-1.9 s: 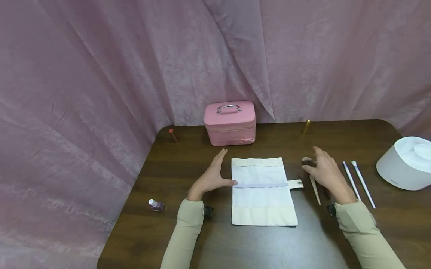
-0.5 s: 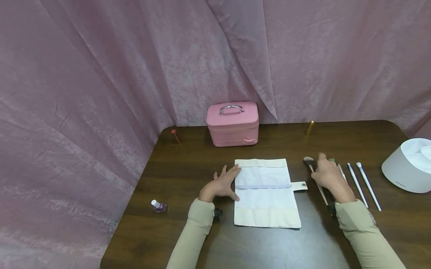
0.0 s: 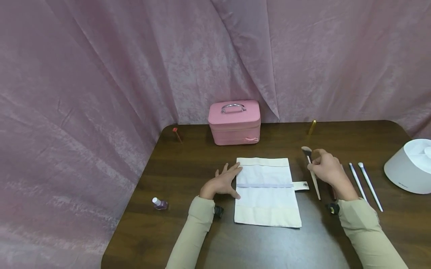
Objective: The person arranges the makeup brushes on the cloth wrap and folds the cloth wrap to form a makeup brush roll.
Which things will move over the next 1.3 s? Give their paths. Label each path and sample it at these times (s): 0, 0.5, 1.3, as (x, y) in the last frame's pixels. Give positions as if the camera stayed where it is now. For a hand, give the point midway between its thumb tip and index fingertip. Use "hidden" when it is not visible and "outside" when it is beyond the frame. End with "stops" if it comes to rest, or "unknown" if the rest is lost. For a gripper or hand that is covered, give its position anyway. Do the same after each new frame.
beige-handled angled makeup brush: (313, 175) (300, 165) (275, 158)
right hand: (309, 158) (297, 152) (277, 147)

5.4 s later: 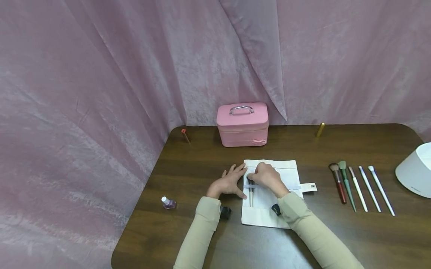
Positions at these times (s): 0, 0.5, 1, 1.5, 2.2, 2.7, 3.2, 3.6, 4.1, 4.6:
red-handled makeup brush: (339, 183) (339, 183) (339, 183) (339, 183) (339, 183) (338, 184) (334, 179) (323, 171) (311, 165) (299, 160)
right hand: (251, 178) (256, 163) (279, 157) (303, 158) (333, 170) (332, 175) (326, 171) (317, 161) (308, 153) (298, 150)

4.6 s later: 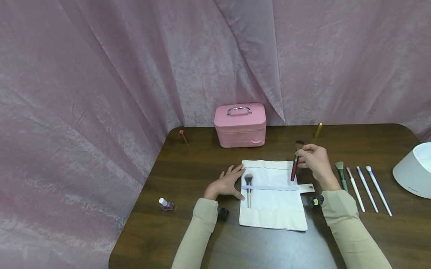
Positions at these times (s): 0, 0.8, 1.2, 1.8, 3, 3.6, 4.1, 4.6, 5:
red-handled makeup brush: (296, 161) (274, 158) (265, 161) (260, 170) (260, 182) (260, 188) (260, 193) stops
right hand: (295, 151) (273, 149) (264, 152) (257, 160) (258, 171) (260, 176) (260, 180) (260, 182) (261, 172)

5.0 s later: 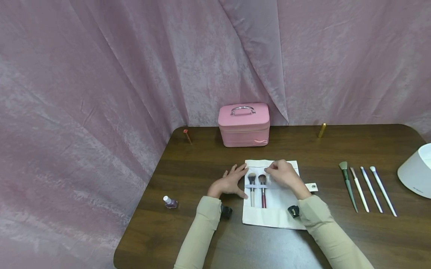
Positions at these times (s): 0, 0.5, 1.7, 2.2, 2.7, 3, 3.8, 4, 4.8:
green makeup brush: hidden hidden hidden (349, 186) (349, 186) (349, 186) (336, 180) (331, 178) (314, 168)
right hand: (265, 172) (277, 164) (335, 168) (339, 173) (343, 173) (343, 173) (331, 165) (326, 163) (314, 157)

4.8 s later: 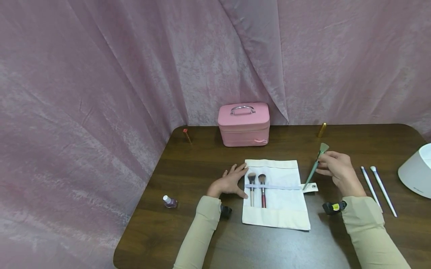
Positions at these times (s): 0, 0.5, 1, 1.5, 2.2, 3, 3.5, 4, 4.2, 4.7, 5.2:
green makeup brush: (315, 167) (301, 161) (289, 162) (282, 165) (275, 176) (275, 184) (274, 188) (275, 192) (275, 193) stops
right hand: (314, 157) (303, 153) (291, 153) (282, 156) (272, 162) (271, 170) (271, 176) (272, 179) (274, 180) (275, 178) (287, 166)

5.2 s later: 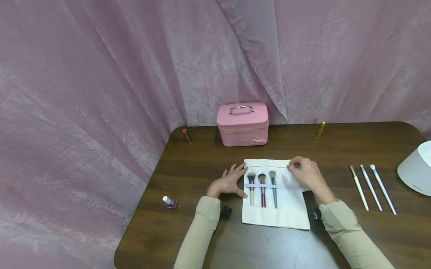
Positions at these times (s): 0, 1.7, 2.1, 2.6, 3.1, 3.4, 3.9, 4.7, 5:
slim cream-white makeup brush: (358, 187) (350, 183) (337, 176) (314, 166) (299, 160) (291, 160) (283, 164) (282, 173) (282, 174)
right hand: (286, 165) (346, 175) (332, 167) (312, 158) (299, 153) (292, 153) (282, 157) (279, 165) (279, 164)

